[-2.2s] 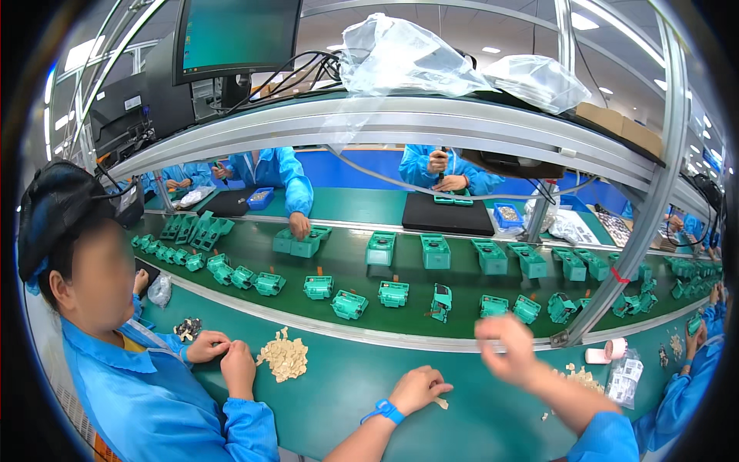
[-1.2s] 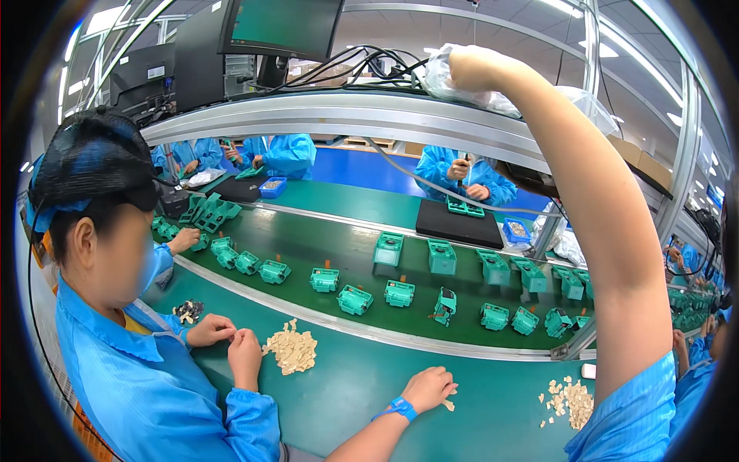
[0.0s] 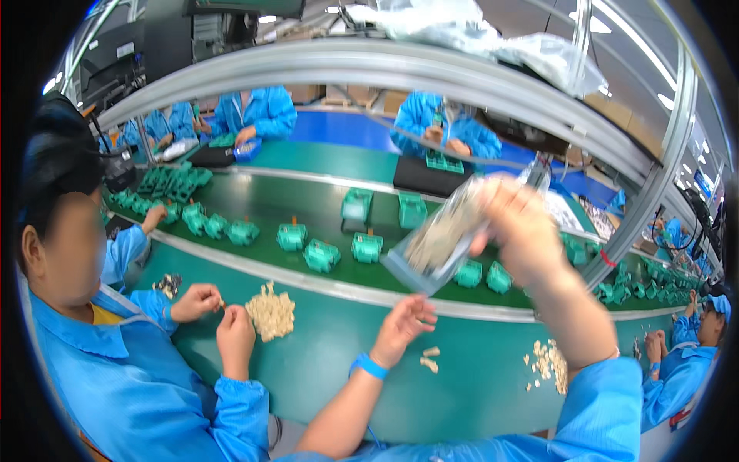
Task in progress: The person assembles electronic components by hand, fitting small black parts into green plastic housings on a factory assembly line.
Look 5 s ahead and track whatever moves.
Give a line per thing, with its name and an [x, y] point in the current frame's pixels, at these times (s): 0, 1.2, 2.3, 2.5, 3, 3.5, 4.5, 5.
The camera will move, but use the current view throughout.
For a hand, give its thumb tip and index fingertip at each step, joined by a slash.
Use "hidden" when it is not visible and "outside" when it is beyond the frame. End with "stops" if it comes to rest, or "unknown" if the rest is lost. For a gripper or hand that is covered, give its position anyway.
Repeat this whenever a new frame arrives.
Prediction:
small clear zip bag: [441, 237] [427, 317] [444, 322] [439, 320] [439, 310] [442, 330] [440, 333] [446, 344]
bunch of tan-backed black flex parts: [439, 240] hidden [448, 318] [452, 315] [461, 305] [453, 334] [450, 351] [467, 370]
left hand: [424, 324]/[426, 297] [436, 322]/[429, 334] [429, 328]/[439, 323] [423, 322]/[431, 313] [418, 326]/[415, 312] [423, 353]/[419, 338] [417, 346]/[410, 330] [459, 357]/[420, 321]
right hand: [491, 187]/[473, 191] [437, 335]/[435, 328] [448, 323]/[454, 322] [445, 325]/[452, 322] [464, 308]/[455, 304] [456, 328]/[462, 326] [459, 327]/[464, 325] [459, 335]/[463, 331]

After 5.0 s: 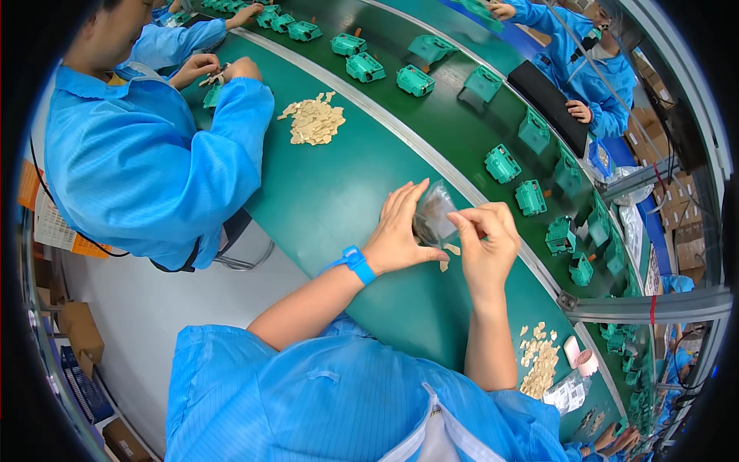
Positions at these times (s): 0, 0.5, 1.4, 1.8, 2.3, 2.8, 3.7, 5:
small clear zip bag: [435, 214] [438, 214] [436, 234] [440, 189] [443, 202] [465, 219] [440, 189] [453, 202]
bunch of tan-backed black flex parts: [425, 225] [439, 228] [447, 264] [472, 268] [472, 268] [472, 268] [472, 268] [489, 275]
left hand: [443, 253]/[425, 180] [450, 252]/[428, 181] [426, 214]/[424, 211] [422, 186]/[422, 193] [423, 190]/[428, 202] [449, 221]/[451, 230] [415, 182]/[422, 192] [431, 193]/[435, 197]
right hand: [455, 213]/[463, 212] [457, 212]/[463, 210] [469, 215]/[476, 215] [457, 227]/[457, 221] [449, 232]/[459, 217] [458, 233]/[470, 217] [477, 281]/[481, 264] [487, 272]/[488, 259]

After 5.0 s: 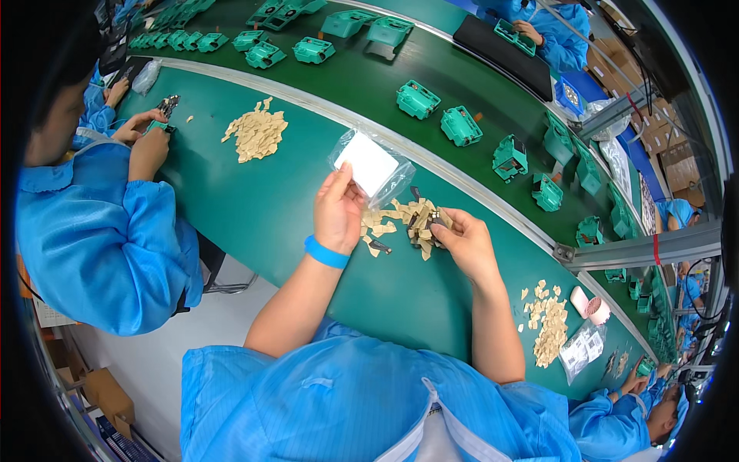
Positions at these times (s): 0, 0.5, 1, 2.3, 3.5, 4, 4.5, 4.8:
small clear zip bag: [371, 165] [384, 176] [385, 182] [425, 220] hidden hidden hidden hidden
bunch of tan-backed black flex parts: [410, 222] [424, 227] [423, 227] [454, 243] [454, 243] [454, 243] [433, 238] [437, 244]
left hand: [345, 162]/[352, 165] [357, 170]/[362, 180] [361, 175]/[366, 183] [406, 213]/[406, 222] [407, 255]/[394, 212] [424, 243]/[431, 216] [462, 232]/[472, 228] [464, 238]/[474, 239]
right hand: [434, 227]/[433, 214] [439, 236]/[447, 230] [426, 227]/[436, 226] [453, 278]/[465, 263] [473, 406]/[478, 412] [552, 397]/[558, 395] [464, 267]/[475, 254] [468, 267]/[479, 256]

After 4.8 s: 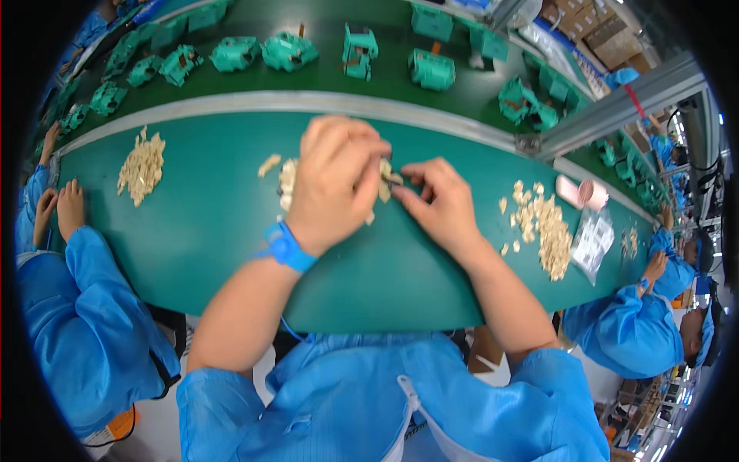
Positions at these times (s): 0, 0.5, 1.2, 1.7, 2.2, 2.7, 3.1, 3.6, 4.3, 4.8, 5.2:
black flex antenna strip: hidden hidden hidden hidden hidden hidden hidden [424, 207] [424, 209] [434, 211] [450, 210]
tan backing paper scrap: hidden hidden hidden hidden hidden hidden hidden hidden hidden [482, 202] [501, 207]
left hand: [368, 159]/[380, 152] [324, 355]/[328, 357] [400, 381]/[387, 364] [391, 309]/[397, 291] [367, 189]/[369, 182] [352, 167]/[351, 164] [372, 177]/[373, 175] [417, 207]/[412, 211] [415, 213]/[415, 209] [426, 212]/[425, 212] [443, 216]/[447, 204]
right hand: [403, 196]/[410, 177] [430, 328]/[426, 321] [358, 312]/[363, 305] [397, 355]/[397, 332] [408, 301]/[418, 233] [431, 214]/[433, 192] [427, 198]/[427, 180] [438, 199]/[440, 190] [431, 221]/[437, 216] [489, 211]/[490, 207] [503, 206]/[503, 194]

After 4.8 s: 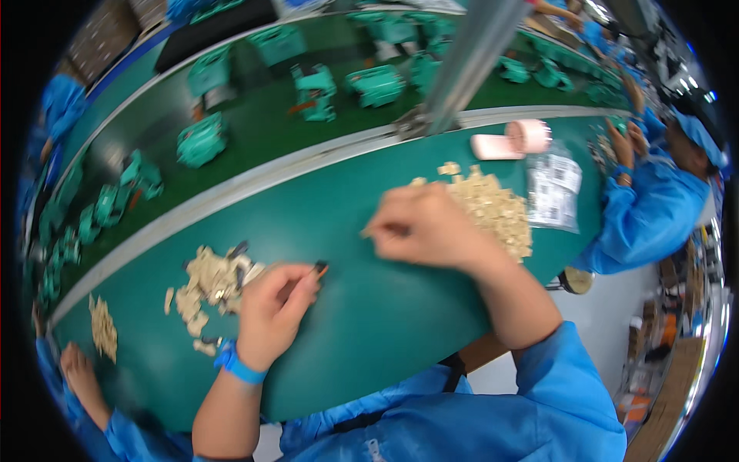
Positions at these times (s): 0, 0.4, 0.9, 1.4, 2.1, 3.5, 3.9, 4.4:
black flex antenna strip: [319, 270] [332, 265] [352, 276] [348, 268] [377, 222] [308, 262] [309, 268] [323, 278]
green plastic housing: [314, 92] [314, 92] [314, 92] [314, 92] [314, 92] [314, 92] [314, 92] [376, 68]
tan backing paper scrap: [367, 232] [391, 227] hidden hidden hidden hidden hidden hidden
tan backing paper scrap: hidden [325, 271] [343, 278] [339, 264] [335, 246] hidden hidden hidden
left hand: [309, 279]/[311, 276] [324, 278]/[327, 257] [338, 285]/[333, 267] [334, 282]/[335, 271] [328, 256]/[328, 250] [305, 281]/[301, 270] [309, 281]/[306, 268] [315, 285]/[290, 238]
right hand: [381, 238]/[379, 234] [393, 226]/[387, 211] [359, 269]/[354, 276] [355, 267]/[350, 270] [387, 225]/[383, 227] [440, 170]/[432, 149] [319, 273]/[318, 257] [365, 83]/[384, 34]

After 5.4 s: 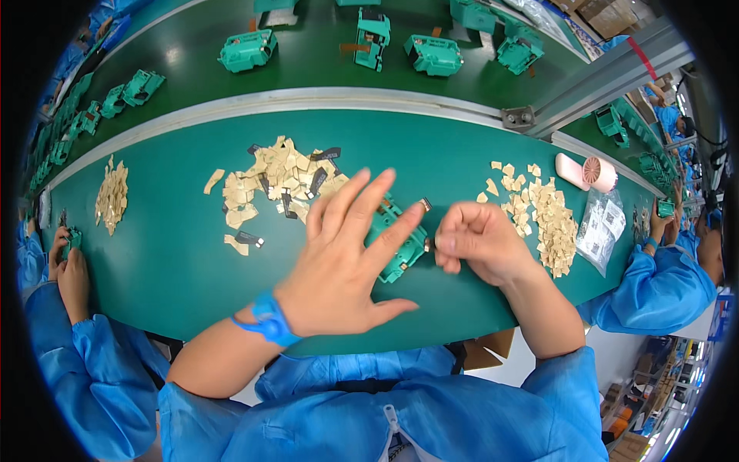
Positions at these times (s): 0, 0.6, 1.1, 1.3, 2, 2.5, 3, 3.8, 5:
black flex antenna strip: [430, 245] [440, 271] [438, 267] [439, 266] [441, 262] [438, 261] [432, 258] [419, 270] [417, 267]
green plastic housing: [397, 240] [396, 253] [398, 254] [398, 255] [398, 253] [384, 258] [356, 255] [339, 245] [339, 242]
left hand: [389, 285]/[415, 210] [385, 289]/[414, 237] [388, 288]/[413, 234] [388, 288]/[414, 234] [388, 288]/[414, 233] [386, 291]/[409, 283] [377, 292]/[399, 281] [388, 293]/[400, 292] [387, 293]/[396, 290]
right hand: [444, 230]/[443, 229] [434, 278]/[451, 272] [432, 279]/[449, 267] [431, 275]/[448, 268] [430, 272]/[445, 266] [424, 269]/[442, 266] [430, 272]/[436, 265] [430, 268]/[434, 267] [423, 273]/[440, 266]

